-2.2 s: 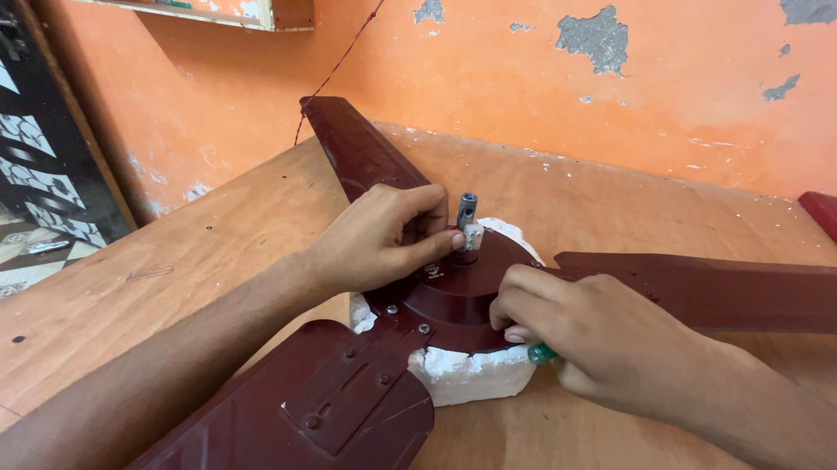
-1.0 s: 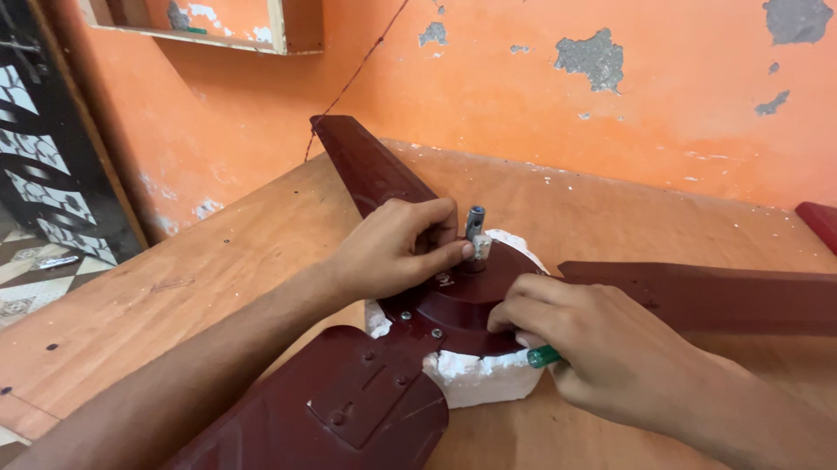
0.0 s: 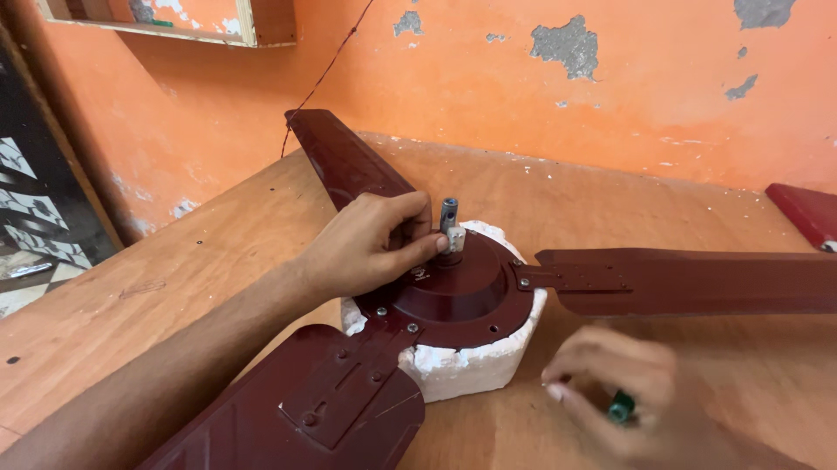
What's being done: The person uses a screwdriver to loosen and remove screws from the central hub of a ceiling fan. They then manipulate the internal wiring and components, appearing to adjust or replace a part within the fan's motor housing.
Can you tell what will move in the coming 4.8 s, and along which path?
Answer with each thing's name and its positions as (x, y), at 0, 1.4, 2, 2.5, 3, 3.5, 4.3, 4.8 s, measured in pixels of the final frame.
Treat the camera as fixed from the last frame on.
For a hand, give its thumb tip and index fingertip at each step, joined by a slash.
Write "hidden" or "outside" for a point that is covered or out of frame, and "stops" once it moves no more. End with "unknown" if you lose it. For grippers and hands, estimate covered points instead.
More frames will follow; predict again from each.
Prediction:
green-handled screwdriver: (621, 407) (587, 395) (593, 415) (594, 440) (597, 388) (640, 339) (535, 225) (524, 242)
long metal screw: hidden (533, 393) (542, 405) (545, 412) (555, 371) stops
left hand: (443, 241)/(406, 242) (444, 242)/(410, 244) (444, 243)/(409, 242) (444, 242)/(413, 242) (443, 243)/(410, 243) (444, 244)/(409, 243) (435, 252)/(449, 200) (440, 257)/(448, 201)
right hand: (551, 391)/(550, 380) (550, 393)/(534, 390) (557, 404)/(553, 398) (565, 416)/(566, 410) (572, 380)/(570, 366) (649, 300)/(604, 327) (544, 214)/(524, 209) (516, 228)/(506, 243)

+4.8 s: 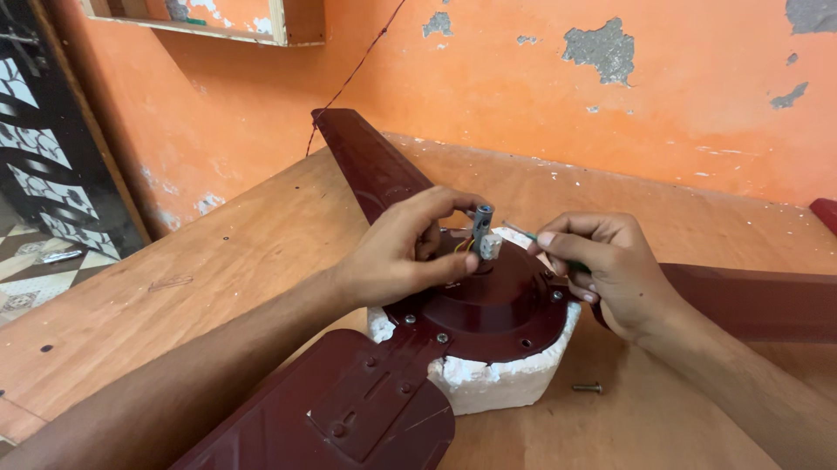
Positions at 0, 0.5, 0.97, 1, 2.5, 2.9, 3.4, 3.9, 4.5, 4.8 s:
green-handled screwdriver: (557, 252) (549, 251) (530, 259) (529, 259) (547, 243) (545, 246) (541, 249) (542, 247) (539, 246) (539, 252)
left hand: (471, 265)/(480, 208) (465, 238)/(473, 199) (451, 237)/(476, 219) (451, 239)/(477, 219) (453, 234)/(433, 209) (423, 188)/(408, 181) (465, 223)/(455, 230) (448, 221)/(449, 227) (459, 219)/(433, 236) (491, 257)/(441, 243)
right hand: (549, 238)/(538, 253) (547, 243)/(539, 250) (532, 257)/(529, 267) (532, 258)/(529, 268) (545, 243)/(541, 249) (542, 244)/(543, 254) stops

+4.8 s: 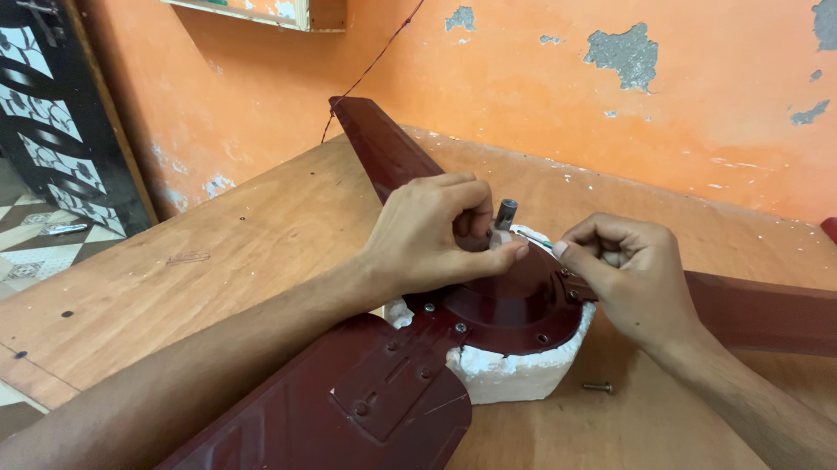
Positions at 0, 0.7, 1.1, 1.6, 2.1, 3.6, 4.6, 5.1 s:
green-handled screwdriver: (560, 252) (584, 261) (555, 271) (577, 273) (557, 244) (573, 247) (570, 252) (564, 249)
left hand: (516, 253)/(466, 235) (463, 204)/(448, 207) (484, 219)/(465, 227) (484, 231)/(482, 212) (511, 253)/(466, 241) (483, 220)/(475, 211) (506, 249)/(471, 233) (502, 239)/(473, 228)
right hand: (559, 247)/(558, 253) (561, 251)/(559, 260) (534, 255)/(543, 262) (554, 257)/(563, 264) (553, 243)/(554, 252) (571, 246)/(570, 251) (566, 249)/(562, 257) (558, 247)/(552, 254)

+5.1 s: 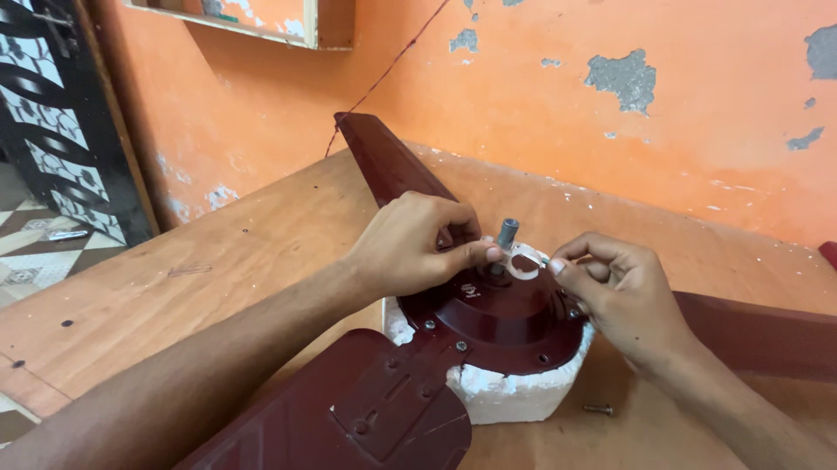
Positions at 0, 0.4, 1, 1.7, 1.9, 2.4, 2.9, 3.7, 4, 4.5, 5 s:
green-handled screwdriver: (560, 268) (590, 248) (574, 262) (558, 274) (559, 276) (567, 266) (577, 261) (567, 260) (584, 261) (684, 234) (631, 270)
left hand: (499, 257)/(470, 246) (505, 261)/(469, 248) (504, 255)/(455, 249) (469, 218)/(452, 223) (478, 220)/(457, 228) (509, 274)/(452, 265) (472, 251)/(445, 254) (480, 234)/(480, 225) (480, 238)/(479, 226) (475, 239)/(485, 235) (467, 245)/(481, 224)
right hand: (554, 265)/(548, 272) (582, 239)/(580, 252) (566, 256)/(567, 267) (554, 272)/(556, 286) (554, 272)/(551, 285) (563, 258)/(561, 274) (571, 256)/(571, 272) (566, 257)/(563, 275) (590, 262)/(580, 277) (690, 231)/(672, 223) (646, 240)/(623, 271)

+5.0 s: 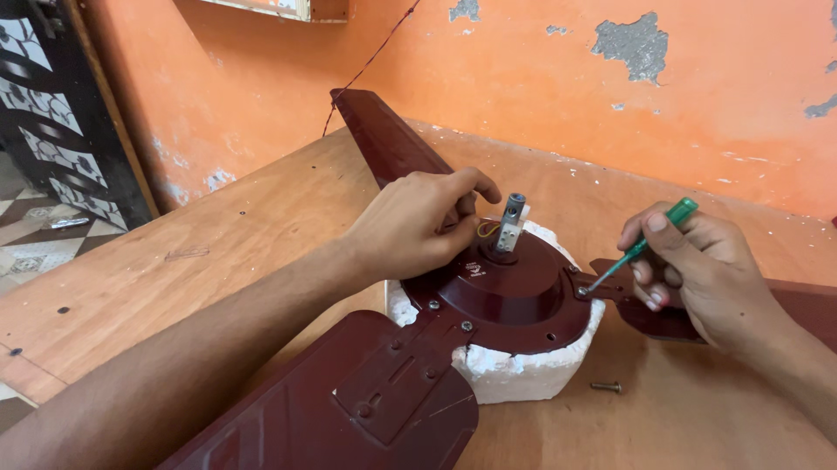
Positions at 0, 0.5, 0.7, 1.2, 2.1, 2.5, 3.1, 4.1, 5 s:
green-handled screwdriver: (641, 245) (642, 242) (640, 243) (642, 245) (641, 246) (631, 249) (617, 241) (630, 231) (609, 223)
left hand: (469, 222)/(484, 200) (471, 223)/(488, 212) (470, 221)/(489, 213) (469, 221)/(486, 212) (472, 221)/(488, 212) (470, 221)/(488, 208) (470, 227)/(488, 213) (481, 232)/(477, 219) (466, 202)/(445, 208)
right hand: (657, 214)/(633, 247) (662, 210)/(638, 242) (654, 216)/(634, 247) (656, 224)/(634, 249) (641, 227)/(633, 250) (614, 241)/(607, 271) (592, 223)/(600, 266) (600, 237)/(609, 234) (619, 226)/(605, 215)

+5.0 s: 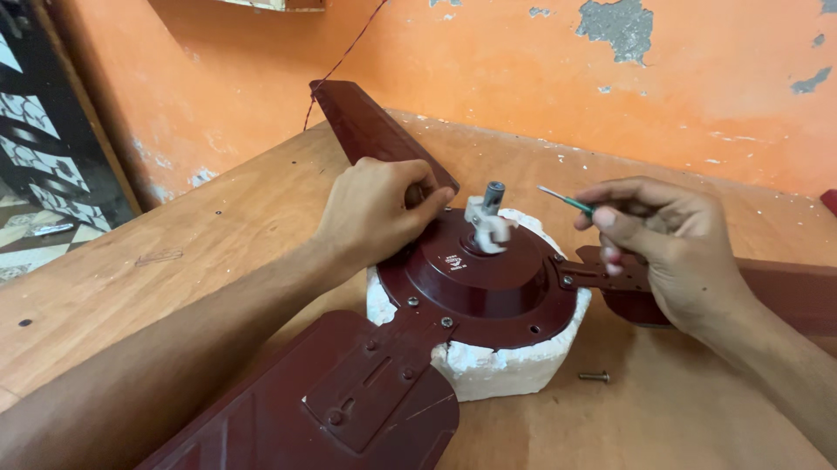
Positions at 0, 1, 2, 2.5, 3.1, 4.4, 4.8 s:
green-handled screwdriver: (594, 211) (572, 233) (588, 215) (572, 213) (565, 215) stops
left hand: (447, 193)/(427, 201) (467, 215)/(483, 199) (452, 176)/(483, 229) (438, 168)/(439, 199) (442, 166)/(439, 201) (440, 159)/(435, 199) (438, 164)/(432, 202)
right hand: (604, 214)/(590, 203) (573, 220)/(561, 258) (593, 214)/(584, 228) (561, 210)/(561, 215) (552, 210)/(546, 217) stops

